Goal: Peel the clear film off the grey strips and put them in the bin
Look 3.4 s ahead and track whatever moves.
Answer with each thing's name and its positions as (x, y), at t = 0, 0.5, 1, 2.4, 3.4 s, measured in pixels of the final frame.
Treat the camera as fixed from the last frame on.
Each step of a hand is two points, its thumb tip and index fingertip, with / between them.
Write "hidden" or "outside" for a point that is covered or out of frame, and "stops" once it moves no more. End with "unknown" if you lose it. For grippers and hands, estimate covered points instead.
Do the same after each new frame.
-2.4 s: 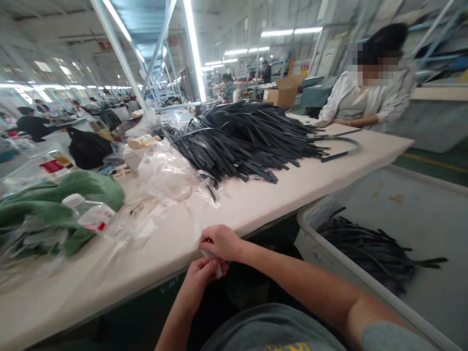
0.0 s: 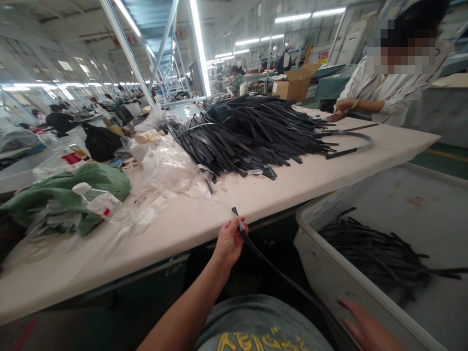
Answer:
dark grey strip: (282, 275) (246, 228) (236, 228) (239, 253) (261, 271)
clear plastic sleeve: (225, 208) (213, 222) (216, 236) (219, 226) (221, 243)
left hand: (238, 216)/(240, 220) (217, 230)/(220, 231) (221, 239)/(226, 239) (232, 244)/(237, 246) (252, 263)/(258, 264)
right hand: (332, 309)/(329, 299) (250, 240)/(246, 247) (232, 242)/(236, 248) (245, 260)/(246, 275) (285, 285)/(276, 260)

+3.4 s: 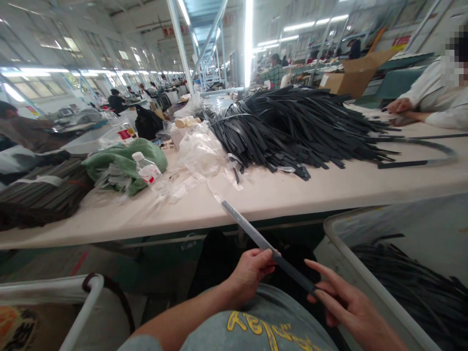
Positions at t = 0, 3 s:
dark grey strip: (282, 261) (276, 280)
clear plastic sleeve: (245, 226) (267, 265)
left hand: (274, 251)/(279, 254) (230, 182)/(234, 178)
right hand: (306, 279)/(297, 256) (338, 311)/(325, 319)

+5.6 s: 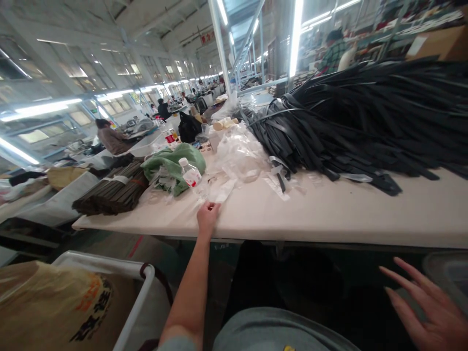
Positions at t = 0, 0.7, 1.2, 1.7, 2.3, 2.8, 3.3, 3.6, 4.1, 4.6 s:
clear plastic sleeve: (222, 191) (253, 201) (252, 213) (262, 234) (339, 281) (272, 234) (303, 256) (324, 249) (310, 209) (317, 260)
clear plastic sleeve: hidden (247, 196) (244, 203) (241, 210) (244, 199) (259, 188) (235, 187) (225, 187) (225, 216) (225, 216)
left hand: (219, 204)/(218, 208) (248, 223)/(254, 227) unknown
right hand: (389, 290)/(381, 270) (256, 212)/(254, 205) (258, 205)/(252, 204) (279, 199)/(273, 204) (461, 278)/(463, 272) (274, 238)/(267, 248) (296, 255)/(295, 277) (308, 214)/(298, 226) (310, 218)/(300, 220) (322, 240)/(304, 239)

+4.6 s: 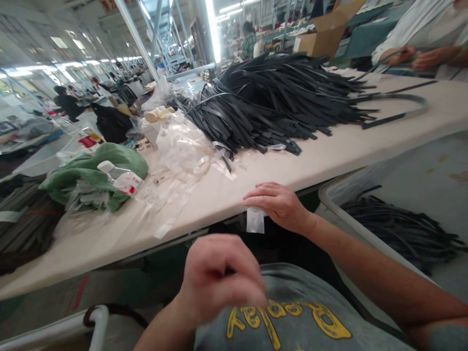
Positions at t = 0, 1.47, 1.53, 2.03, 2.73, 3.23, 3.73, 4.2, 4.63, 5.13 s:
clear plastic sleeve: (255, 218) (253, 228) (253, 229) (268, 185) (264, 215) (243, 221) (244, 225) (247, 224) (243, 226) (244, 229)
dark grey strip: hidden (278, 137) (277, 144) (294, 217) (282, 240) (269, 238) (265, 241) (263, 236) (265, 235) (270, 233)
right hand: (256, 202)/(244, 206) (288, 144)/(291, 148) (287, 151)/(290, 157) unknown

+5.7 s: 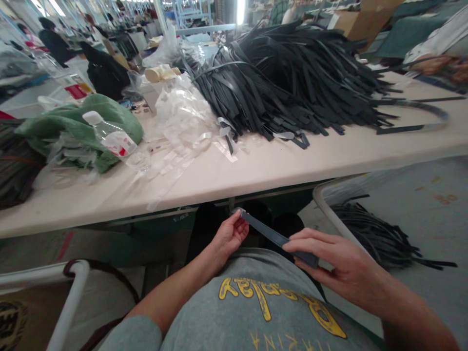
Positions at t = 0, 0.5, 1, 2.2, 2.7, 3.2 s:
clear plastic sleeve: (252, 220) (256, 224) (347, 328) (323, 237) hidden hidden
dark grey strip: (274, 236) (258, 225) (347, 328) (349, 224) hidden hidden
left hand: (239, 211)/(240, 213) (252, 220)/(260, 224) (268, 223)/(271, 226) (311, 244)/(316, 249) (231, 133)/(224, 122) unknown
right hand: (304, 260)/(285, 255) (266, 229)/(258, 233) (438, 240)/(398, 250) (396, 204)/(375, 200) unknown

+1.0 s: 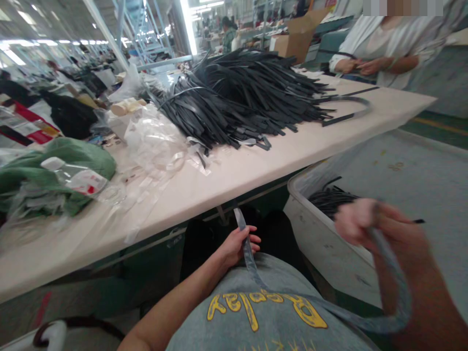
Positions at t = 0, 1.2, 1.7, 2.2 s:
clear plastic sleeve: (322, 305) (288, 226) hidden hidden
dark grey strip: (322, 305) (304, 209) hidden hidden
left hand: (247, 225)/(251, 228) (282, 235)/(289, 239) (197, 150)/(190, 141) unknown
right hand: (356, 207)/(340, 221) (327, 184)/(316, 184) unknown

